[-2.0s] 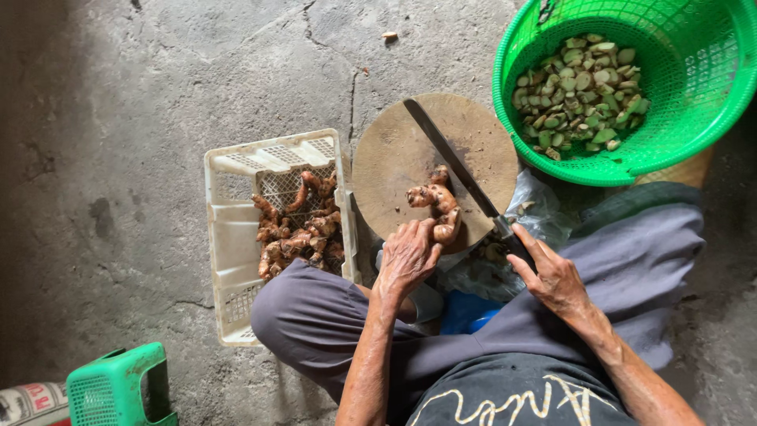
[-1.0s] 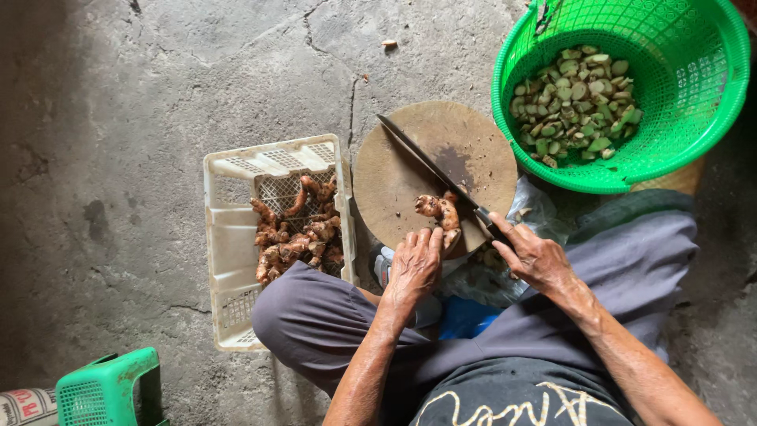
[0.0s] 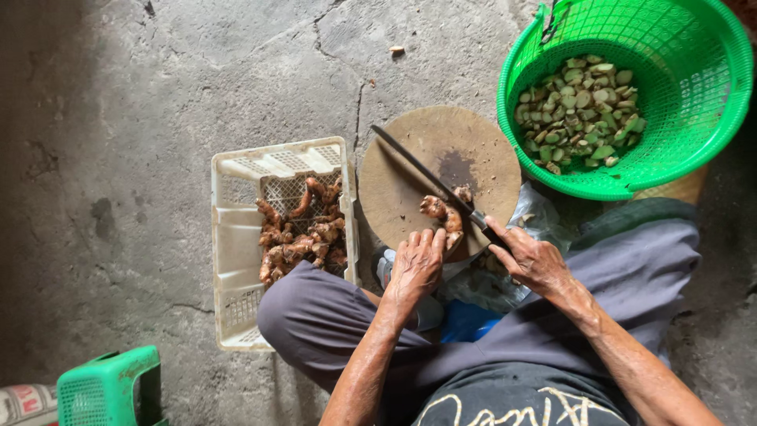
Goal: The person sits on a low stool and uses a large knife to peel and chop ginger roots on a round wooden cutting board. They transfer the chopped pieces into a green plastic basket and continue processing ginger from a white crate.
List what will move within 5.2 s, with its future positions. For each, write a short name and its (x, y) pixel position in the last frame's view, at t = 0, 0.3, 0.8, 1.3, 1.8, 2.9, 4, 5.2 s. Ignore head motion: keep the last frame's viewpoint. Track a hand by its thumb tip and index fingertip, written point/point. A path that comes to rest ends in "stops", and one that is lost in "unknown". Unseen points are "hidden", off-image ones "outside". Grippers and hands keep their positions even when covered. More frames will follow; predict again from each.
large knife with black handle: (438, 183) (445, 183) (436, 184) (433, 192) (433, 167) (485, 186) (473, 169) (450, 178)
left hand: (439, 253)/(441, 233) (434, 254)/(437, 236) (432, 260)/(435, 241) (433, 264)/(435, 240) (430, 263)/(432, 235) (430, 261)/(433, 232) (430, 227)/(441, 223) (436, 234)/(422, 219)
right hand: (492, 252)/(489, 217) (498, 251)/(495, 216) (489, 253)/(489, 218) (489, 262)/(486, 227) (497, 254)/(500, 216) (544, 245)/(545, 209) (515, 252)/(526, 212) (495, 245)/(497, 209)

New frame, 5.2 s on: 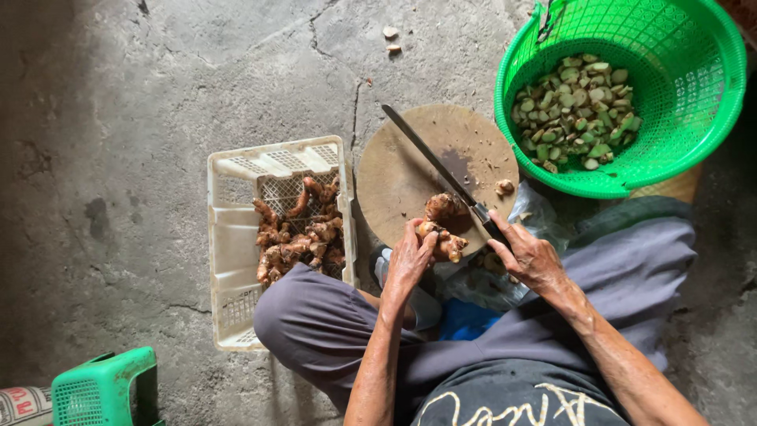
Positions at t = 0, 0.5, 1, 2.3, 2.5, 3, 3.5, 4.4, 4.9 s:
large knife with black handle: (447, 176) (439, 182) (448, 176) (446, 180) (430, 166) (450, 161) (466, 189) (435, 175) (451, 169)
knobby ginger root: (442, 228) (442, 229) (442, 225) (444, 224) (446, 223) (445, 219) (443, 219) (446, 209) (433, 203)
left hand: (434, 233)/(419, 218) (438, 234)/(420, 220) (435, 230)/(419, 215) (436, 231)/(421, 217) (436, 230)/(421, 217) (434, 230)/(420, 218) (433, 229)/(419, 217) (468, 253)/(446, 218) (426, 232)/(430, 212)
right hand: (493, 244)/(494, 207) (492, 252)/(491, 217) (494, 243)/(497, 205) (497, 253)/(498, 216) (493, 254)/(491, 220) (502, 246)/(507, 209) (528, 254)/(526, 218) (486, 239)/(483, 203) (489, 232)/(492, 198)

